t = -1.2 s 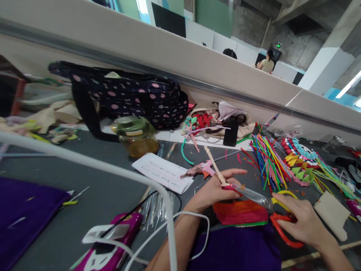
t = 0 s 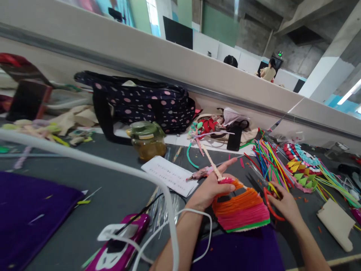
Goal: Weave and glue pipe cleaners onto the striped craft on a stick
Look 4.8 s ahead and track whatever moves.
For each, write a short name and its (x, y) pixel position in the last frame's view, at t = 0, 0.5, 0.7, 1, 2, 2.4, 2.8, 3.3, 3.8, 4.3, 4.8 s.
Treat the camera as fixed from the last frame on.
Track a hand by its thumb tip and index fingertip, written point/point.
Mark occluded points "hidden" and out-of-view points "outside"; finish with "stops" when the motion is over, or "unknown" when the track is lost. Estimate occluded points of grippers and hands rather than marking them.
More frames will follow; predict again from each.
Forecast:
striped pipe cleaner fan on a stick: (239, 205) (240, 201) (240, 204) (239, 203) (241, 195) (233, 173) (230, 171) (253, 172) (258, 174) (254, 158) (249, 164)
scissors with red and yellow handles: (267, 191) (261, 198) stops
left hand: (236, 188)/(234, 159) (241, 185)/(237, 162) (243, 187)/(239, 163) (243, 188)/(239, 163) (235, 176)/(230, 159) (217, 162)/(214, 157) (215, 163)/(207, 159) (189, 159)/(208, 160) (240, 190)/(235, 192) (246, 182)/(240, 186) (235, 171)/(233, 173)
right hand: (268, 196)/(269, 183) (261, 175)/(258, 177) (247, 177)/(245, 178) (242, 177)/(243, 183) (268, 168)/(264, 167) (249, 171)/(247, 165) (246, 174)/(245, 167) (269, 168)/(267, 166) (280, 165)/(270, 163) (269, 167)/(268, 163) (265, 168)/(265, 161)

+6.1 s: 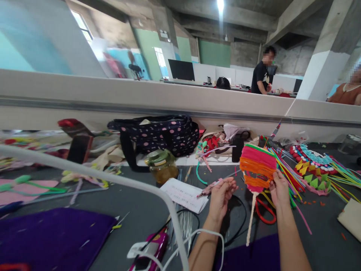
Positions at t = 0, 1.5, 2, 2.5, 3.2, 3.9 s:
striped pipe cleaner fan on a stick: (258, 168) (257, 167) (259, 166) (260, 166) (248, 171) (250, 170)
left hand: (233, 183)/(232, 180) (240, 184)/(236, 181) (219, 175)/(237, 171) unknown
right hand: (273, 173)/(274, 169) (273, 172)/(274, 169) (274, 172)/(275, 170) (274, 172)/(274, 170) (267, 174)/(266, 170) (269, 173)/(268, 171)

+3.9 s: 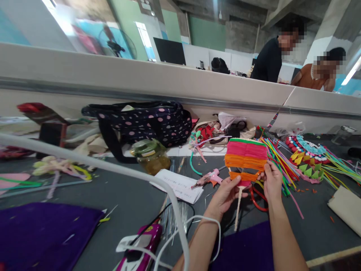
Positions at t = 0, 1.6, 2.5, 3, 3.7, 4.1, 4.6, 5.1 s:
striped pipe cleaner fan on a stick: (246, 161) (245, 157) (251, 173) (251, 175) (260, 173) (254, 172) (259, 172) (252, 167)
left hand: (243, 178)/(245, 176) (249, 187)/(242, 166) (239, 176)/(240, 169) (241, 177)/(238, 172) (232, 171)/(234, 170) (238, 171)/(239, 170) (233, 175)/(243, 187) (250, 194)/(251, 192)
right hand: (265, 164)/(264, 162) (261, 166)/(261, 167) (267, 175)/(267, 170) (264, 175)/(266, 169) (268, 175)/(270, 167) (262, 175)/(259, 174) (267, 155)/(259, 151) (255, 139)/(248, 144)

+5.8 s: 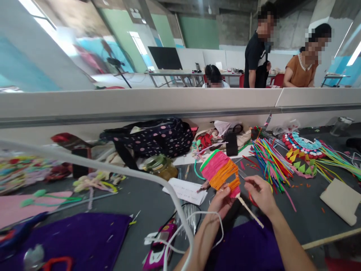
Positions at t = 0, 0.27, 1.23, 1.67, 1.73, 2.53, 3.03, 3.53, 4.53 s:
striped pipe cleaner fan on a stick: (221, 173) (220, 174) (222, 173) (220, 172) (220, 171) (216, 169) (212, 170) (210, 172) (214, 172)
scissors with red and yellow handles: (249, 188) (249, 188) (249, 188) (252, 187) (252, 187) (249, 188) (240, 190) (239, 189) (248, 189)
left hand: (231, 189)/(228, 186) (231, 192)/(231, 188) (228, 189)/(226, 185) (225, 187)/(224, 182) (225, 186)/(224, 181) (226, 179)/(227, 177) (225, 181)/(223, 177) stops
right hand: (247, 184)/(245, 181) (238, 188)/(239, 190) (246, 180)/(244, 182) (257, 193)/(255, 182) (257, 192)/(255, 180) (248, 199)/(251, 176) (241, 202)/(242, 179) (239, 199)/(240, 181) (242, 194)/(247, 179)

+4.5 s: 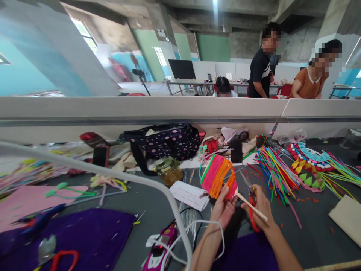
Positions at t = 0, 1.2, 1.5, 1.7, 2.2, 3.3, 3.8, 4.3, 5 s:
striped pipe cleaner fan on a stick: (219, 178) (223, 179) (218, 177) (218, 177) (227, 180) (230, 181) (231, 180) (230, 182) (232, 184)
scissors with red and yellow handles: (252, 197) (247, 198) (256, 196) (261, 198) (252, 195) (255, 197) (261, 193) (266, 206) (255, 200)
left hand: (230, 188)/(227, 181) (236, 189)/(235, 183) (229, 188)/(226, 180) (229, 189)/(227, 182) (234, 194)/(233, 188) (238, 196)/(237, 191) (238, 196)/(237, 189) (236, 197)/(235, 193) (237, 201)/(237, 191)
right hand: (245, 202)/(251, 187) (243, 200)/(247, 194) (251, 202)/(256, 193) (256, 200)/(260, 195) (245, 201)/(250, 189) (247, 201)/(253, 192) (255, 195)/(256, 191) (265, 209)/(269, 204) (247, 204)/(256, 191)

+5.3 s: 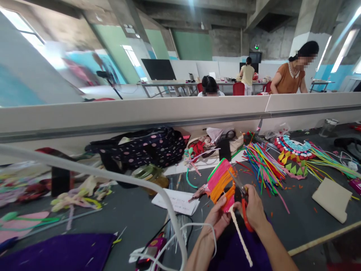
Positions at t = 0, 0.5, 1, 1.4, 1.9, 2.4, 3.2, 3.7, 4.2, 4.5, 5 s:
striped pipe cleaner fan on a stick: (222, 184) (222, 184) (213, 184) (219, 186) (230, 177) (227, 177) (227, 174) (229, 176) (229, 175) (229, 178) (202, 175)
scissors with red and yellow handles: (243, 196) (245, 197) (258, 196) (263, 201) stops
left hand: (229, 199)/(228, 188) (229, 197)/(228, 189) (223, 197)/(222, 192) (226, 201)/(226, 195) (225, 189)/(226, 188) (223, 191)/(224, 189) (229, 195)/(223, 182) (230, 196)/(225, 183) (229, 196)/(223, 183) (219, 191)/(223, 186) (198, 191)/(201, 189)
right hand: (237, 201)/(244, 187) (240, 198)/(243, 195) (259, 200)/(261, 193) (240, 191)/(239, 193) (241, 181)/(245, 185) (239, 185)/(240, 184) (239, 185)/(239, 188) (241, 184)/(241, 188) (238, 187)/(242, 191) (238, 187)/(242, 191) (250, 180)/(250, 185)

